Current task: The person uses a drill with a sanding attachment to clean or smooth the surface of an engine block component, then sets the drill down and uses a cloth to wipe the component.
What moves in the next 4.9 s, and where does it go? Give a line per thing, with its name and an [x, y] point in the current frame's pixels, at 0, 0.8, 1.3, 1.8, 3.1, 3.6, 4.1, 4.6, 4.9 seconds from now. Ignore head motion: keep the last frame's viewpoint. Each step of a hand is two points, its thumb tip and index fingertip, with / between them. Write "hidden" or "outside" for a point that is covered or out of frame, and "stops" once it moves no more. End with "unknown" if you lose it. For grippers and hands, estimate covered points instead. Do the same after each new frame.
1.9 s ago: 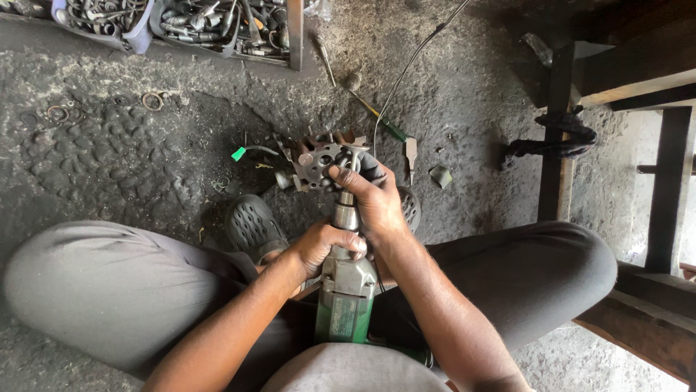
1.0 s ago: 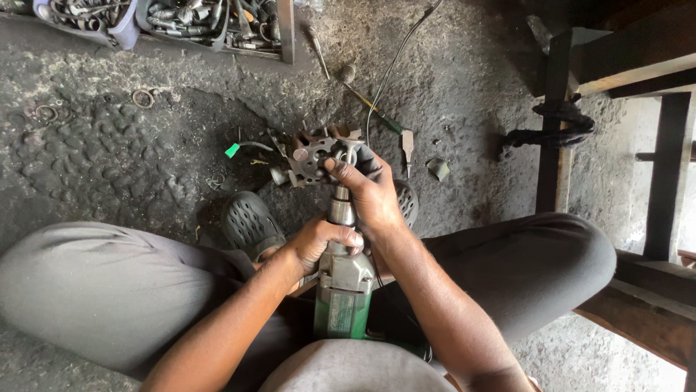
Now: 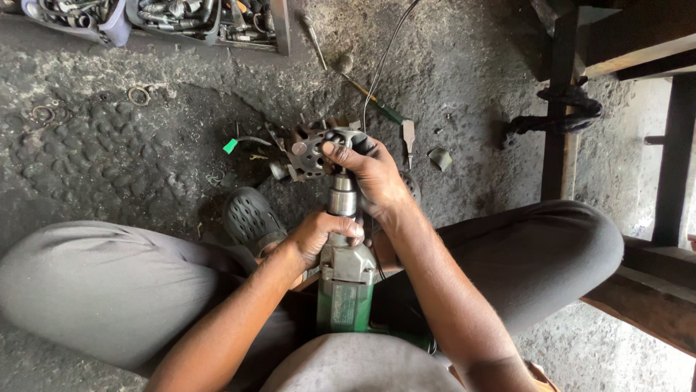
right hand: [328, 146]/[329, 140] [330, 152]/[333, 144] [332, 145]/[329, 141] [333, 146]/[337, 139] [331, 141]/[334, 136] [331, 143]/[338, 131] [334, 144]/[346, 132] [335, 146]/[353, 134] [333, 150]/[353, 137]

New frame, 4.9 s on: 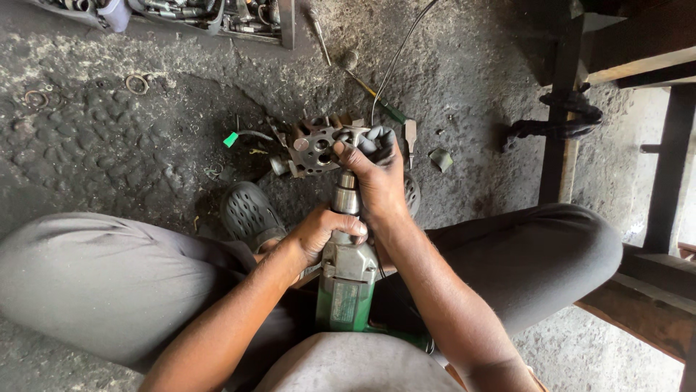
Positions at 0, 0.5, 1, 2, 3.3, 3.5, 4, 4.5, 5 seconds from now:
right hand: [339, 147]/[360, 135] [340, 153]/[359, 138] [340, 156]/[362, 145] [343, 154]/[364, 146] [336, 146]/[350, 130] [335, 145]/[343, 125] [336, 139]/[333, 149] [341, 149]/[332, 141] [332, 141]/[339, 148]

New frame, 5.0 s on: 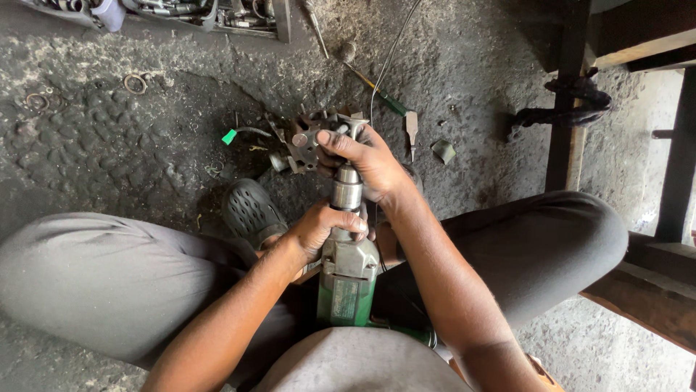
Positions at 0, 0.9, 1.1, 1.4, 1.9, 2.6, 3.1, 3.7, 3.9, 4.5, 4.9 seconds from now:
right hand: [324, 135]/[332, 142] [328, 132]/[334, 138] [329, 130]/[337, 147] [336, 122]/[334, 147] [332, 116]/[330, 142] [326, 121]/[324, 132] [328, 123]/[324, 130] stops

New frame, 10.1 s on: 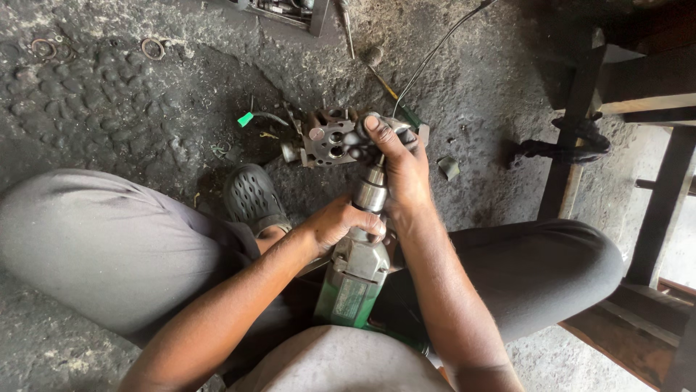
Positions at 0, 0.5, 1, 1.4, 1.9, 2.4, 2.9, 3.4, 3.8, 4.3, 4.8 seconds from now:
small piece of gray sandpaper: [374, 119] [373, 122] [371, 123] [371, 120] [370, 120] [371, 121] [369, 125] [371, 122] [371, 122] [370, 129] [487, 101]
right hand: [370, 123]/[366, 126] [371, 123]/[366, 122] [365, 126]/[357, 121] [368, 124]/[362, 130] [367, 121]/[360, 124] [369, 124]/[360, 127] [364, 129]/[361, 128] [368, 124]/[364, 132] [369, 125]/[369, 124] [379, 147]/[362, 117] [528, 88]/[490, 88]

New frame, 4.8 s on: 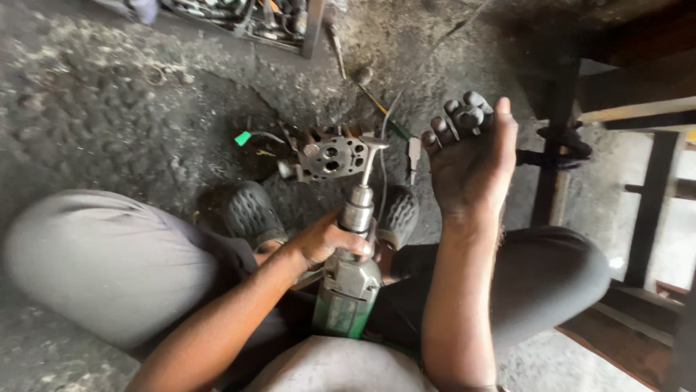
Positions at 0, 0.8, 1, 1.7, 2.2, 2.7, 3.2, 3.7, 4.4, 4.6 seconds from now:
small piece of gray sandpaper: [469, 118] [357, 145] stops
left hand: [366, 248]/[366, 243] [370, 251]/[371, 245] [371, 251]/[374, 241] [369, 251]/[379, 228] [370, 252]/[377, 236] stops
right hand: [505, 105]/[471, 105] [346, 148]/[338, 148] [347, 152]/[348, 139] [348, 148]/[348, 147] [351, 143]/[353, 140] [352, 149]/[355, 144] [352, 143]/[354, 141] [355, 141]/[358, 138] [352, 146]/[351, 139] [352, 148]/[354, 141]

